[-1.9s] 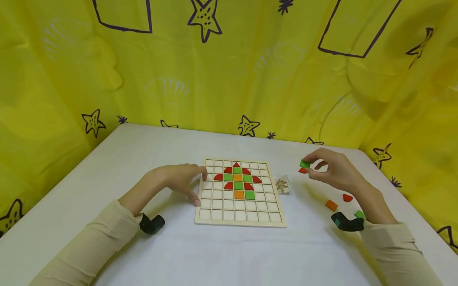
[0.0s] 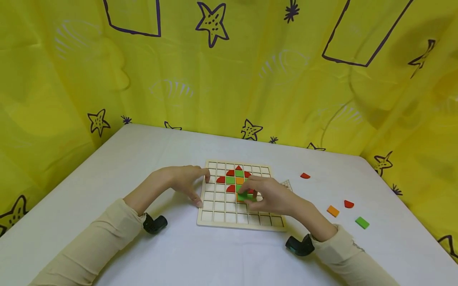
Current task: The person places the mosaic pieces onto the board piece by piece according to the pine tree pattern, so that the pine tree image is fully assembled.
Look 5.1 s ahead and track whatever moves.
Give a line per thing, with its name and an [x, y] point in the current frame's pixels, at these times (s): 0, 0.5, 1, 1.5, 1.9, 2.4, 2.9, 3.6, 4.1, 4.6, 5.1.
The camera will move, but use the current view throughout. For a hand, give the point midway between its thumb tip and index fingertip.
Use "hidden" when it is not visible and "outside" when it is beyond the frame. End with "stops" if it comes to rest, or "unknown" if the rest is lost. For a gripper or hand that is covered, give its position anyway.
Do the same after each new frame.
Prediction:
green square tile: [243, 197] [235, 196] [230, 198] stops
right hand: [247, 201] [238, 200] [235, 202] [234, 201] [234, 200] [241, 190] [271, 167] [299, 163] [307, 173] [310, 176] [320, 183]

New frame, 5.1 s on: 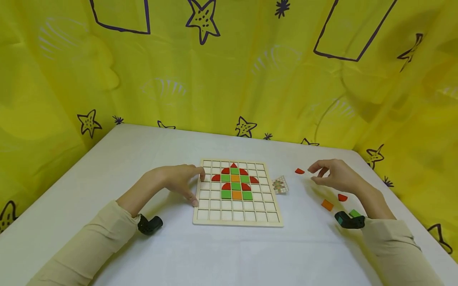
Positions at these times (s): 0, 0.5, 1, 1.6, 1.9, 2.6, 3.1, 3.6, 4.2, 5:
green square tile: [355, 214] [355, 214] [355, 214] [355, 214] [355, 215] [351, 214] [329, 201] [303, 197] [268, 198] [244, 204]
right hand: [314, 178] [320, 191] [331, 202] [348, 214] [354, 217] [352, 216] [332, 205] [307, 201] [272, 202] [246, 206]

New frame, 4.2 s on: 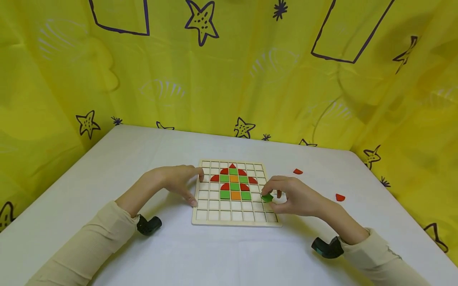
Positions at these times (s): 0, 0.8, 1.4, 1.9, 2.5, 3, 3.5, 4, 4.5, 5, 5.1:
green square tile: [267, 198] [243, 204] [237, 205] stops
right hand: [270, 202] [244, 207] [237, 209] [242, 207] [267, 203] [287, 201] [307, 202] [322, 205] [328, 209] [326, 209] [324, 208]

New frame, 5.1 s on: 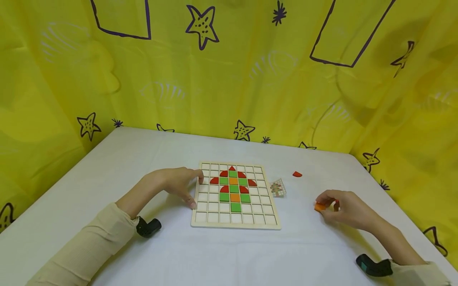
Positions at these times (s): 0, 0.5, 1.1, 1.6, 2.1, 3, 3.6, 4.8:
orange square tile: [320, 207] [305, 204] [283, 202] [267, 203] [250, 210] [236, 217] stops
right hand: [323, 211] [309, 208] [288, 205] [272, 206] [255, 215] [241, 221] [258, 205] [329, 193]

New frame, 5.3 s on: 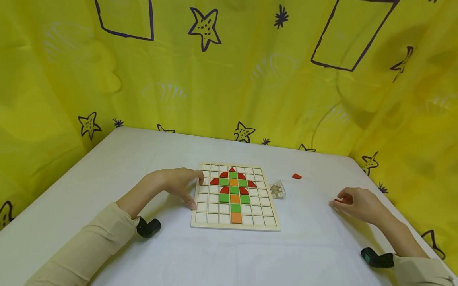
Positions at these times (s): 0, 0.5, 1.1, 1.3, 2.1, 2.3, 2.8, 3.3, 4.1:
red quarter-circle tile: [339, 200] [335, 200] [320, 196] [319, 196] [306, 190] [301, 189] [284, 190] [268, 191] [257, 199]
right hand: [339, 204] [337, 204] [325, 201] [322, 200] [310, 195] [304, 194] [288, 195] [271, 196] [259, 204]

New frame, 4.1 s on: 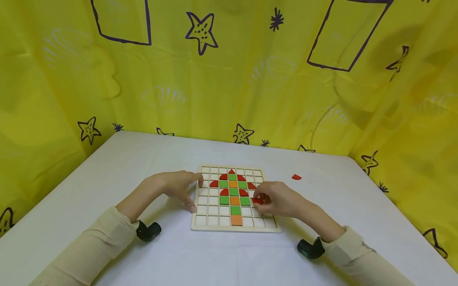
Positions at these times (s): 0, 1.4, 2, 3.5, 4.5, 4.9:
red quarter-circle tile: [296, 177] [296, 177] [296, 177] [291, 176] [286, 179] [287, 179]
right hand: [258, 205] [281, 179] [297, 176] [294, 176] [292, 176] [291, 179]

